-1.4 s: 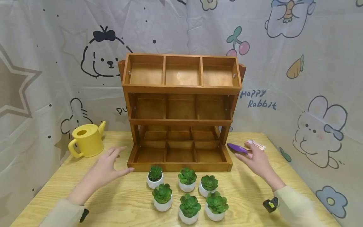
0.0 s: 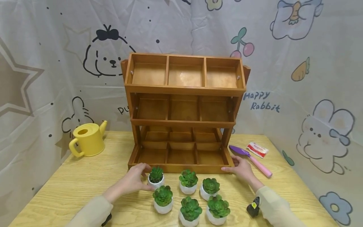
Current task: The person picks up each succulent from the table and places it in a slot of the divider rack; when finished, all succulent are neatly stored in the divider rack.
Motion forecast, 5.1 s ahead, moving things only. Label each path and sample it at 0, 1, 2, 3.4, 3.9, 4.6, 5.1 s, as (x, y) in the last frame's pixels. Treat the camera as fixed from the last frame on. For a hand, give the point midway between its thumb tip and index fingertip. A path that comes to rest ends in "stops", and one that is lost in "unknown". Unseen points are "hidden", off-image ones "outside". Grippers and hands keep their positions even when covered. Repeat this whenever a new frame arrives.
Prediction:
small spiky succulent in white pot: (156, 179) (156, 179) (153, 165) (153, 153) stops
left hand: (154, 178) (158, 178) (155, 165) (154, 152) (153, 155) stops

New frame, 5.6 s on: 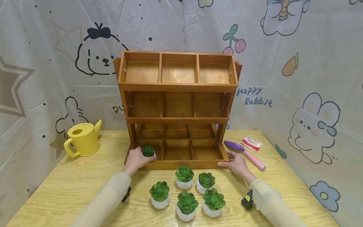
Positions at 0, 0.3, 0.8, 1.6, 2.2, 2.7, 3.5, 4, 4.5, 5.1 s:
green rosette succulent in white pot: (159, 195) (159, 195) (159, 195) (159, 195) (159, 195) (160, 195) (160, 195) (160, 195) (160, 192) (162, 172)
left hand: (149, 155) (149, 154) (148, 152) (144, 178) (157, 192) (160, 194) (161, 194) (162, 194) (162, 191) (165, 172)

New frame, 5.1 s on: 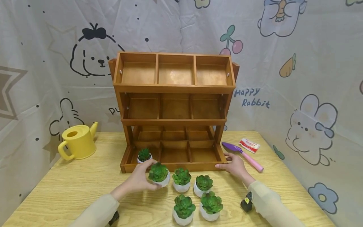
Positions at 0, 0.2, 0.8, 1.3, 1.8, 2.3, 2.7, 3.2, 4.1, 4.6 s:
green rosette succulent in white pot: (159, 175) (161, 169) (167, 158) (170, 154) (173, 151) (175, 151) stops
left hand: (162, 174) (163, 168) (169, 157) (172, 154) (174, 151) (175, 151) stops

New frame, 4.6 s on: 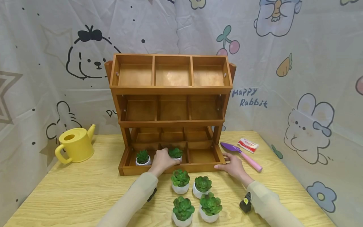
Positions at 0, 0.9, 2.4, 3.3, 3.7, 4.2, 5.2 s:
green rosette succulent in white pot: (180, 182) (180, 182) (180, 182) (180, 181) (180, 181) (181, 181) (184, 173)
left hand: (175, 155) (174, 155) (180, 174) (181, 178) (181, 180) (181, 180) (186, 173)

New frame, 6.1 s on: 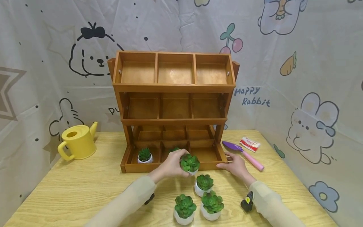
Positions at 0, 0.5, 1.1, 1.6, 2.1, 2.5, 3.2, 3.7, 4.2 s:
green rosette succulent in white pot: (190, 165) (194, 163) (197, 158) (202, 153) (203, 150) (203, 150) (206, 152) stops
left hand: (190, 165) (194, 164) (198, 157) (203, 152) (203, 149) (203, 148) (205, 151) stops

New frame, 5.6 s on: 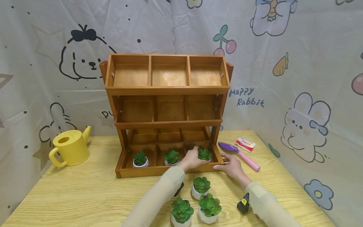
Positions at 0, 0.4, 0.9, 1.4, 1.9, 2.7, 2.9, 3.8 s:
green rosette succulent in white pot: (181, 213) (181, 213) (181, 213) (181, 213) (181, 213) (182, 213) (181, 213) (171, 190)
left hand: (202, 153) (202, 152) (196, 159) (182, 188) (180, 207) (182, 211) (181, 211) (172, 189)

